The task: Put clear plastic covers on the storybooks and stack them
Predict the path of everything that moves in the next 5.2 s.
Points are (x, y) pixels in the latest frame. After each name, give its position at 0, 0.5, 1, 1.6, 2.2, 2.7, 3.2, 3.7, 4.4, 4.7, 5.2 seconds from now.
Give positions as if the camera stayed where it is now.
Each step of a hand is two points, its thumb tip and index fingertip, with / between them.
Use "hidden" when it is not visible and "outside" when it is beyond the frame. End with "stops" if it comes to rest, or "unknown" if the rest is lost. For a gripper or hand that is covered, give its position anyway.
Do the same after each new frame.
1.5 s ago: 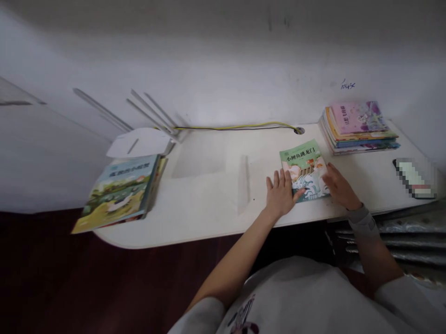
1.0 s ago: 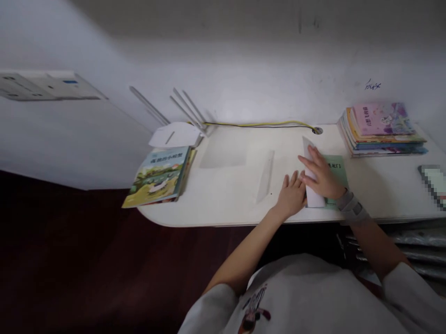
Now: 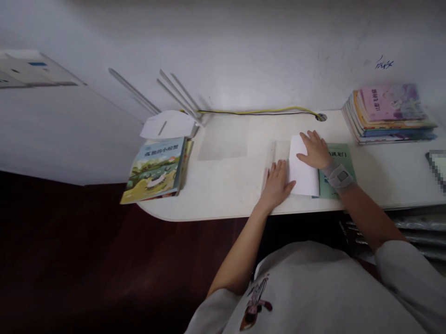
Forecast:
left hand: (294, 182)/(285, 161) (301, 183)/(285, 161) (300, 183)/(286, 160) (299, 183)/(287, 160) (294, 181)/(289, 162) (279, 171)/(276, 158) (265, 167)/(271, 160) (271, 166)/(283, 157) (277, 157)/(287, 152) (277, 157)/(286, 150) (266, 162)/(273, 153)
right hand: (298, 154)/(300, 135) (302, 157)/(303, 146) (302, 158)/(303, 148) (302, 159)/(302, 152) (303, 158)/(302, 149) (297, 157)/(296, 153) (298, 158)/(294, 153) stops

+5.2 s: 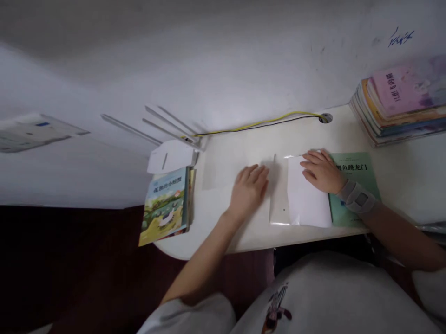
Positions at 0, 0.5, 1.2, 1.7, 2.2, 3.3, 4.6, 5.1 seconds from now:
green storybook: (329, 189) (327, 189) (329, 189) (325, 189) (348, 201) (344, 189) (318, 186) (318, 184)
clear plastic book cover: (289, 190) (290, 189) (287, 191) (293, 189) (340, 197) (342, 187) (317, 181) (318, 182)
left hand: (272, 186)/(278, 173) (328, 224)/(332, 206) (269, 201)/(252, 185) (274, 203)/(268, 207) (346, 207)/(344, 176) (323, 175)/(313, 155) (291, 170)/(287, 154) (327, 189)/(310, 168)
right hand: (305, 171)/(299, 168) (309, 171)/(307, 152) (301, 185)/(299, 162) (293, 179)/(294, 157) (377, 151)/(339, 154) (375, 177)/(369, 161) (340, 154)/(332, 150) (341, 152)/(335, 145)

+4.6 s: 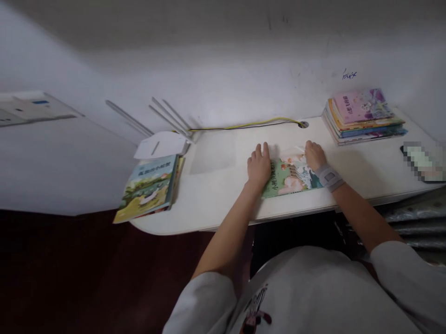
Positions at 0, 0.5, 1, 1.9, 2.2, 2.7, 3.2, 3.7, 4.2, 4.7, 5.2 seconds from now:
left hand: (270, 159)/(267, 147) (298, 175)/(287, 160) (287, 172)/(282, 160) (265, 161)/(260, 160) (262, 156)/(261, 156) (276, 158)/(273, 147) (289, 167)/(285, 155) (287, 167)/(282, 156) (268, 165)/(259, 160) (265, 157)/(258, 146) (264, 159)/(266, 157)
right hand: (311, 150)/(306, 148) (312, 149)/(307, 143) (290, 172)/(292, 159) (288, 172)/(287, 160) (288, 172)/(287, 160) (288, 171)/(286, 161) (289, 161)/(289, 152) (293, 168)/(292, 156) (297, 166)/(295, 156) (299, 162)/(296, 152) (303, 151)/(298, 150)

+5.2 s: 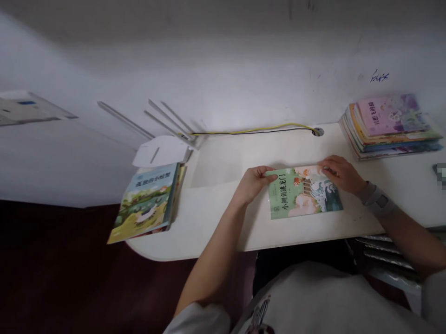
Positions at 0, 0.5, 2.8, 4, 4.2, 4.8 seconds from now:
green storybook: (304, 191) (304, 190) (400, 112) (396, 115) stops
clear plastic book cover: (304, 189) (304, 189) (400, 112) (396, 115) stops
left hand: (277, 178)/(279, 175) (279, 171)/(276, 177) (357, 111)/(358, 112) (274, 166)/(273, 154) (242, 170)/(234, 162) (231, 171)/(224, 166)
right hand: (322, 170)/(316, 167) (317, 164)/(320, 168) (436, 130)/(421, 128) (316, 179)/(316, 164) (310, 180)/(310, 166) (311, 179)/(313, 166)

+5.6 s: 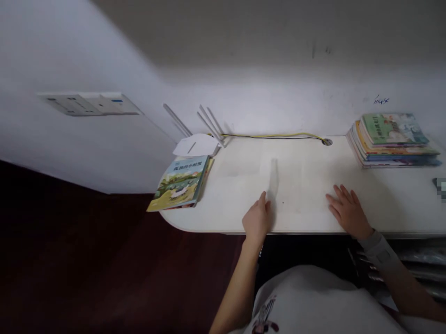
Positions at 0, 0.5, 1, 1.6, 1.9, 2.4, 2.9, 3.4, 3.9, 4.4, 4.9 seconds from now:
clear plastic book cover: (289, 183) (280, 183) (275, 187) (281, 192) (281, 192) (281, 192) (281, 192) (281, 192) (281, 192) (331, 184) (331, 183)
light blue storybook: (180, 182) (180, 182) (180, 182) (179, 184) (184, 185) (252, 165) (279, 186) (282, 187) (284, 182) (291, 185) (289, 187)
left hand: (265, 203)/(262, 194) (301, 201)/(295, 184) (302, 204)/(292, 186) (219, 171)/(207, 160) (203, 187)/(194, 182) (225, 171)/(228, 163) (263, 185)/(266, 180) (262, 191)/(265, 185) (289, 194)/(270, 171) (314, 200)/(325, 190) (324, 202)/(330, 195)
right hand: (333, 207)/(326, 197) (323, 200)/(325, 185) (314, 204)/(314, 189) (309, 208)/(306, 196) (308, 209)/(306, 196) (307, 208)/(305, 195) (308, 207)/(305, 194) (308, 207)/(305, 194) (308, 208)/(300, 199) (333, 197)/(334, 186) (335, 196)/(333, 186)

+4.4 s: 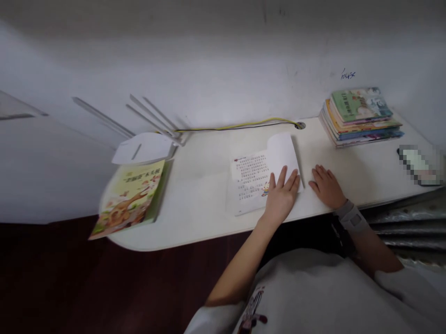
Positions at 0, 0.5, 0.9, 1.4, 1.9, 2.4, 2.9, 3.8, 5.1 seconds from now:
clear plastic book cover: (307, 170) (307, 168) (308, 169) (310, 170) (310, 171) (306, 171) (304, 172) (292, 174) (299, 175)
light blue storybook: (267, 177) (267, 178) (270, 178) (272, 182) (274, 182) (276, 181) (278, 181) (279, 179) (289, 177)
left hand: (291, 189)/(301, 177) (303, 189)/(308, 180) (305, 189)/(311, 179) (305, 194)/(310, 184) (307, 194)/(311, 185) (303, 194)/(289, 176) (307, 195)/(300, 176) (253, 185)/(242, 170) (257, 188)/(248, 175)
right hand: (311, 182)/(312, 171) (313, 181)/(310, 170) (314, 179)/(310, 170) (314, 178)/(311, 169) (314, 179)/(310, 171) (313, 180)/(310, 172) (312, 182)/(308, 173) (291, 199)/(289, 181) (305, 195)/(301, 177)

